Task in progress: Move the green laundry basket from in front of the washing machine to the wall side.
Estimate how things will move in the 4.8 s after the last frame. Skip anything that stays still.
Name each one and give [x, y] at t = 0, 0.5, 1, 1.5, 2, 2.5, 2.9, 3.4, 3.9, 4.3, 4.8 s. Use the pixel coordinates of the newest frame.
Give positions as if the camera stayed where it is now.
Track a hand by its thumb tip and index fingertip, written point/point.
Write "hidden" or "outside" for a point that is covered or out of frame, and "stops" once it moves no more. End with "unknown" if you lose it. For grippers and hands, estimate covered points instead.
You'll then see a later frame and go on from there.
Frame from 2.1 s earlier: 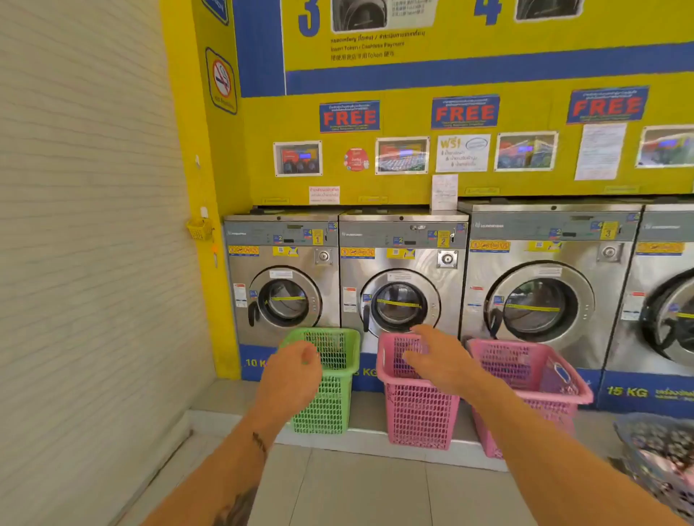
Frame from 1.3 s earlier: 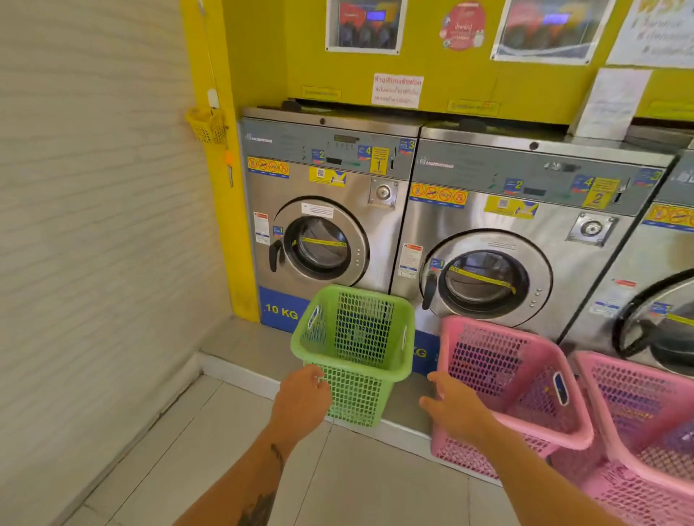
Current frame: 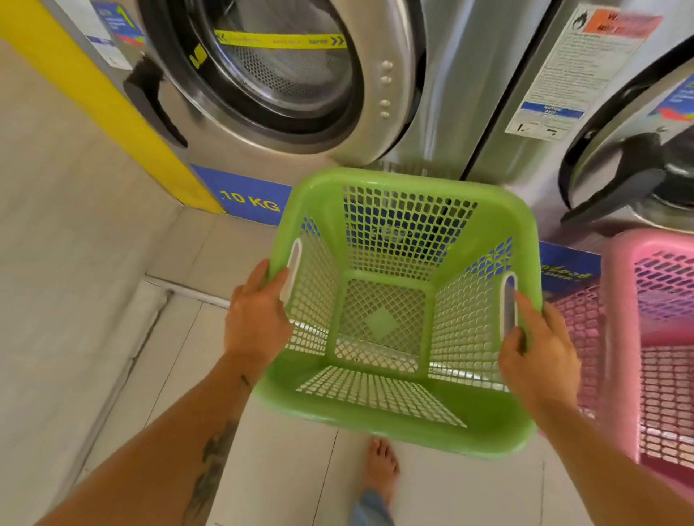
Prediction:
green laundry basket: [393, 312] [262, 441] [190, 457] [178, 465] [186, 485] stops
pink laundry basket: [640, 358] [640, 358] [640, 358] [640, 358] [640, 358] [640, 358] [640, 358] [634, 390] [499, 503] [449, 510] [434, 506]
left hand: [269, 312]/[281, 273] [80, 475]/[96, 416] [51, 482]/[61, 440] [67, 468]/[80, 423] [142, 511]/[160, 484] outside outside [603, 423]/[616, 370] outside/[412, 496] outside/[341, 500] outside/[340, 501]
right hand: [517, 339]/[514, 295] [364, 480]/[364, 421] [269, 504]/[272, 442] [262, 514]/[269, 458] outside/[358, 521] outside outside outside outside outside outside

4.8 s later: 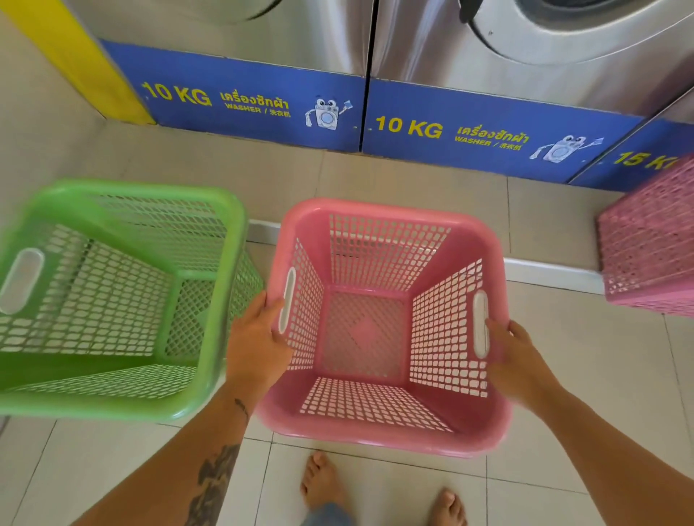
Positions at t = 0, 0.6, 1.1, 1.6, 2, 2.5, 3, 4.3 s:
pink laundry basket: [382, 328] [366, 318] stops
pink laundry basket: [653, 244] [653, 244] [653, 244] [653, 244] outside outside [678, 336] outside
left hand: [275, 335]/[285, 295] [389, 291]/[415, 266] outside outside outside outside outside [648, 383]/[654, 357]
right hand: [488, 357]/[479, 320] [630, 358]/[629, 303] outside outside outside outside outside outside

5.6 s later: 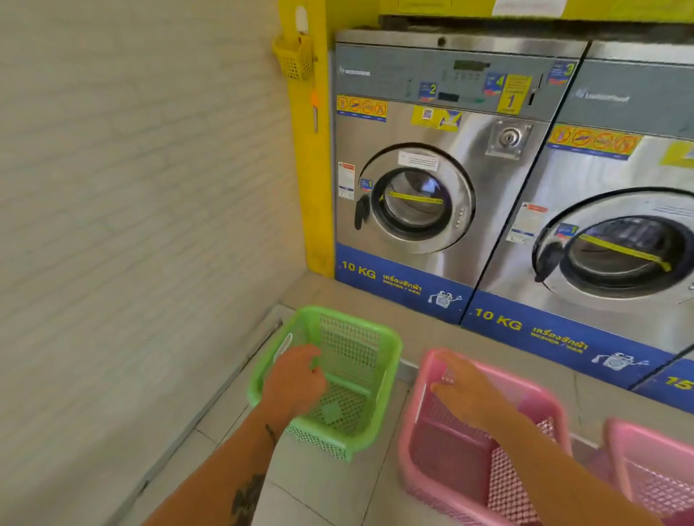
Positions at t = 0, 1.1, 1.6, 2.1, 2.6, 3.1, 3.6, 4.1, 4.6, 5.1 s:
green laundry basket: [331, 382] [334, 397] [316, 367] [288, 362] [226, 508] outside hidden hidden hidden hidden
left hand: [315, 367]/[323, 349] [276, 364]/[282, 347] [247, 333]/[254, 314] [183, 366]/[183, 333] outside unknown
right hand: [440, 391]/[434, 374] [372, 394]/[380, 375] [367, 342]/[367, 320] [365, 321]/[353, 297] [300, 409]/[274, 384] unknown

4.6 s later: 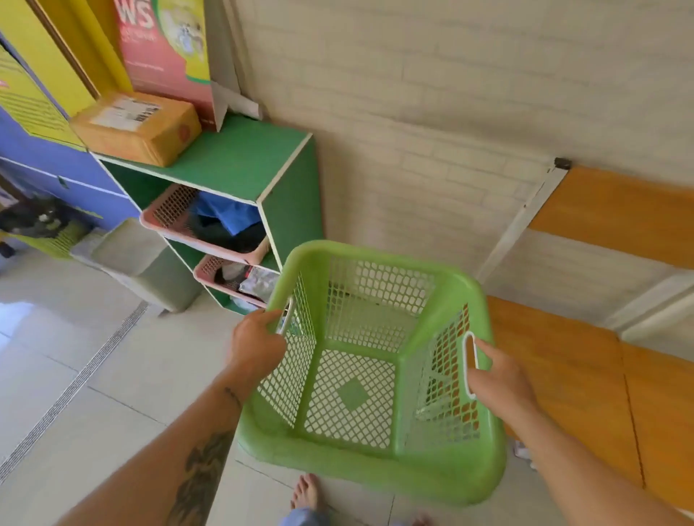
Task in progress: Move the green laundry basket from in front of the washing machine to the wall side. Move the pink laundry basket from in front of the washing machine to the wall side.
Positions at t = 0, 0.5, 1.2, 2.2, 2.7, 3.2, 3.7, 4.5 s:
green laundry basket: [371, 374] [357, 345] [376, 348] stops
left hand: [271, 340]/[281, 308] [299, 323]/[300, 303] [305, 307]/[313, 295] outside unknown
right hand: [474, 378]/[472, 335] [418, 359]/[430, 333] [432, 355]/[427, 333] unknown

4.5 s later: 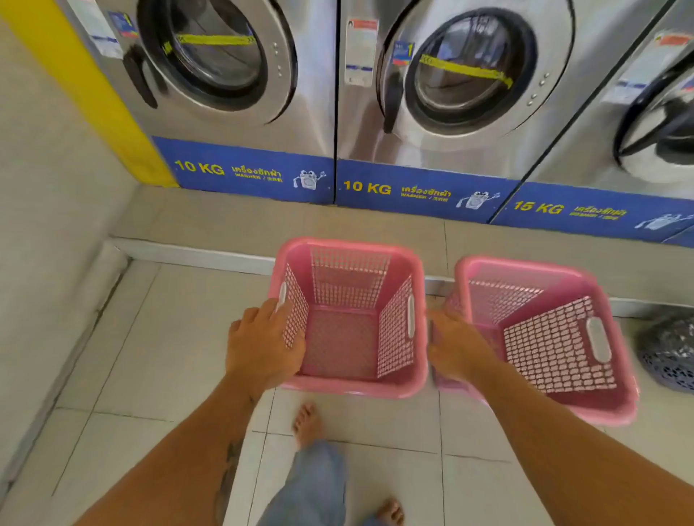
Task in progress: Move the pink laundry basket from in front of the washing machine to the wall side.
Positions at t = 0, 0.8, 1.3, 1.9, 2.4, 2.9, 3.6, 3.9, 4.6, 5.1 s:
pink laundry basket: [347, 319] [346, 330] [317, 332] outside hidden hidden hidden hidden hidden hidden
left hand: [300, 335]/[288, 304] [279, 307]/[276, 290] [195, 328]/[194, 299] outside unknown
right hand: [430, 348]/[418, 321] [405, 332]/[408, 303] [408, 291]/[389, 251] [296, 447]/[223, 408] unknown

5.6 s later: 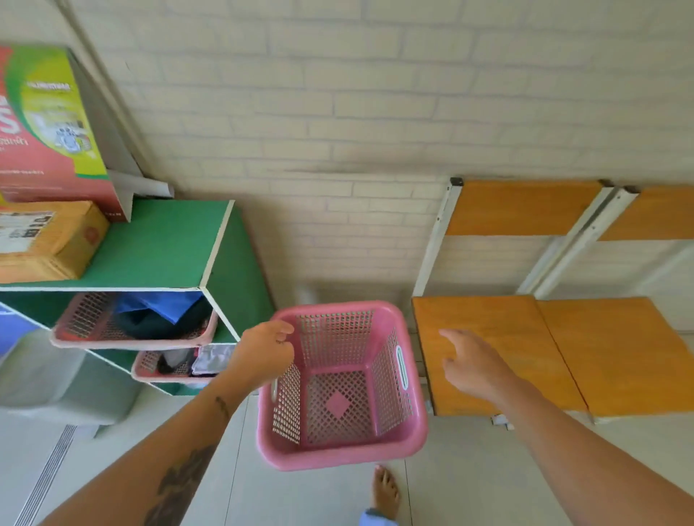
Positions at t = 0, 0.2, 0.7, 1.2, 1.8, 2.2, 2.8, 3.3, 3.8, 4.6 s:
left hand: [281, 349]/[295, 332] [293, 356]/[315, 339] [585, 452]/[604, 433] outside unknown
right hand: [447, 360]/[441, 328] [478, 400]/[479, 361] outside unknown

